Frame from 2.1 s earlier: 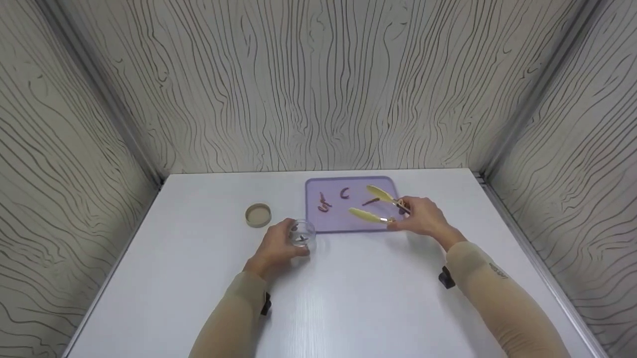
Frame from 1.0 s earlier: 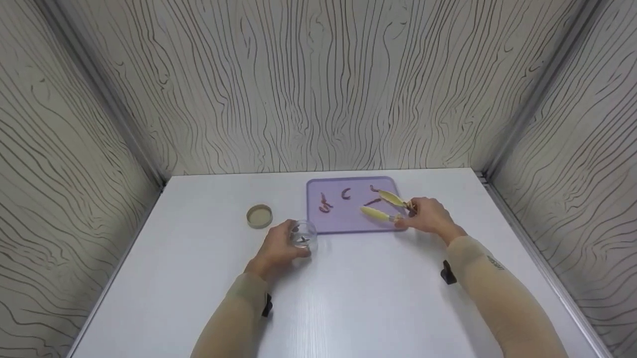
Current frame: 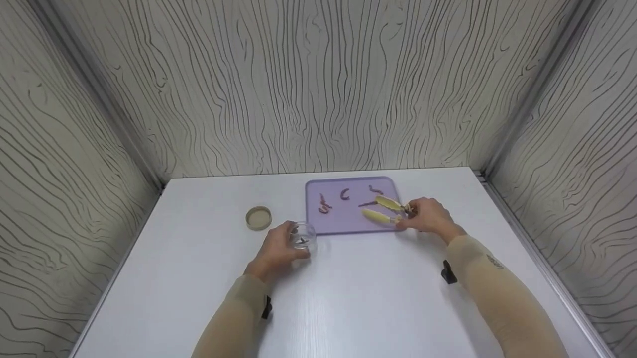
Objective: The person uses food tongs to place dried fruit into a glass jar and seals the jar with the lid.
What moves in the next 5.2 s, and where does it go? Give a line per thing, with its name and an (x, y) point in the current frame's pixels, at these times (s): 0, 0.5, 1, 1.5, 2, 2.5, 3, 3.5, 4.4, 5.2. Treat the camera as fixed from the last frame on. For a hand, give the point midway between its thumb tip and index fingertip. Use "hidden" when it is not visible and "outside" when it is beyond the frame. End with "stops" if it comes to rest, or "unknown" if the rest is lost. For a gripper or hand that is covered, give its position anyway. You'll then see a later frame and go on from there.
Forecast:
yellow-tipped food tongs: (391, 211) (394, 213) (395, 213) (395, 213) (393, 213) (391, 212) (385, 213) (376, 215) (359, 223) (346, 230)
straight dried fruit strip: (368, 204) (366, 206) (365, 206) (365, 204) (361, 203) (359, 202) (351, 204) (339, 208) (320, 218) (306, 229)
right hand: (410, 225) (411, 228) (411, 232) (412, 232) (410, 228) (408, 229) (402, 232) (394, 234) (379, 240) (363, 246)

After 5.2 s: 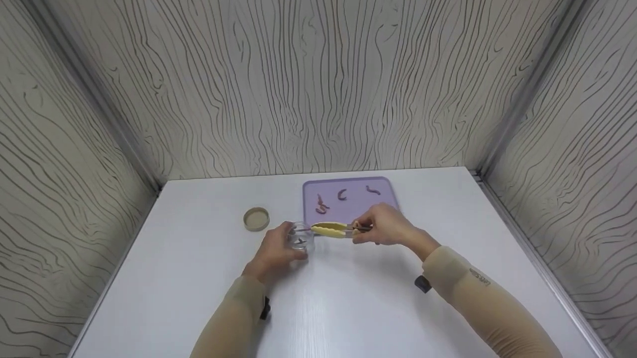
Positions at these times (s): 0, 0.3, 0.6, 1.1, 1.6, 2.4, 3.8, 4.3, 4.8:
yellow-tipped food tongs: (343, 230) (339, 230) (336, 231) (336, 230) (341, 226) (348, 221) (347, 217) (343, 216) (342, 215)
right hand: (361, 246) (357, 247) (355, 246) (354, 245) (358, 241) (367, 239) (365, 232) (360, 229) (359, 228)

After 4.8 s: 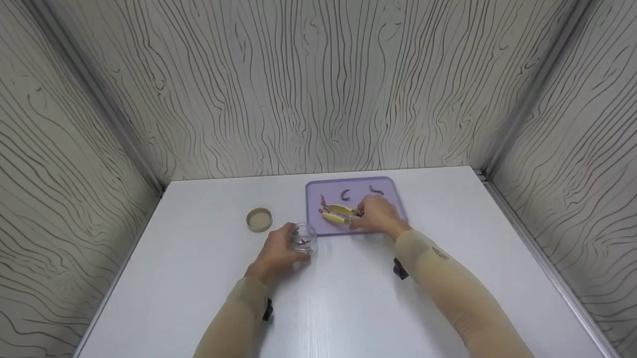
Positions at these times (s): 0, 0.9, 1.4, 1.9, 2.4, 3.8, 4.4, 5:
yellow-tipped food tongs: (345, 216) (344, 214) (344, 212) (344, 212) (341, 213) (331, 232) stops
curled dried fruit strip: (321, 211) (322, 209) (322, 206) (320, 205) (313, 207) (301, 229) (301, 233) hidden
right hand: (362, 229) (360, 230) (361, 230) (361, 228) (357, 233) (350, 249) (350, 252) (352, 247)

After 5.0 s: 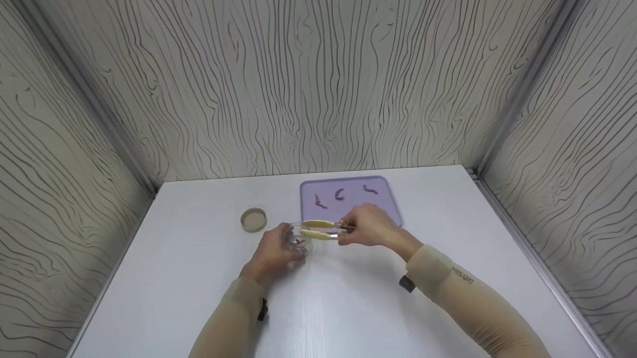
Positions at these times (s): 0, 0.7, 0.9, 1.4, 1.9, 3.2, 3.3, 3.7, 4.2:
yellow-tipped food tongs: (328, 230) (336, 225) (339, 224) (350, 218) (362, 215) (387, 207) (389, 206) (392, 204) (394, 200)
right hand: (346, 246) (355, 242) (358, 240) (370, 238) (380, 230) (405, 221) (406, 221) (410, 219) (411, 215)

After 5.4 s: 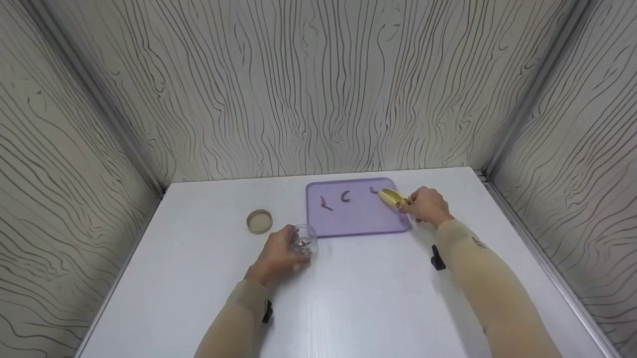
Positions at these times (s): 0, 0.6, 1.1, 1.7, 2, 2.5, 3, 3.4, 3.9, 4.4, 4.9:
yellow-tipped food tongs: (397, 200) (398, 201) (397, 201) (396, 199) (395, 198) (394, 196) (388, 195) (383, 195) (373, 199) (367, 202) (359, 205)
wavy dried fruit strip: (375, 191) (375, 191) (374, 190) (372, 188) (370, 187) (368, 185) (361, 183) (354, 185) (342, 188) (334, 192) (325, 197)
right hand: (413, 216) (413, 217) (410, 215) (411, 215) (410, 214) (409, 212) (403, 213) (399, 213) (390, 216) (386, 221) (378, 224)

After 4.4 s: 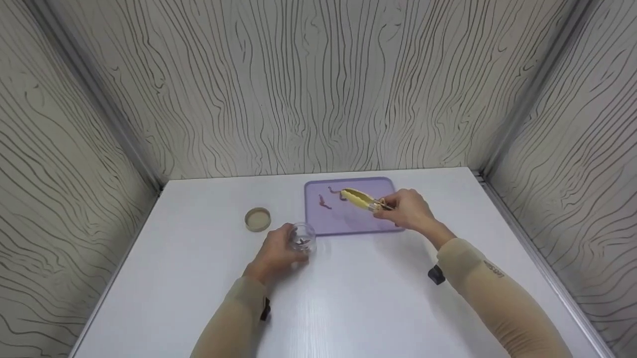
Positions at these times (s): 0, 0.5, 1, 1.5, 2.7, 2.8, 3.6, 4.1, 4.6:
yellow-tipped food tongs: (366, 201) (359, 203) (351, 209) (347, 216) (337, 232) (337, 232) (342, 227) (351, 222) (357, 214)
wavy dried fruit strip: (333, 191) (325, 195) (314, 202) (308, 211) (301, 232) (301, 233) hidden hidden hidden
right hand: (384, 219) (377, 223) (371, 228) (366, 235) (355, 248) (354, 248) (359, 244) (368, 237) (373, 231)

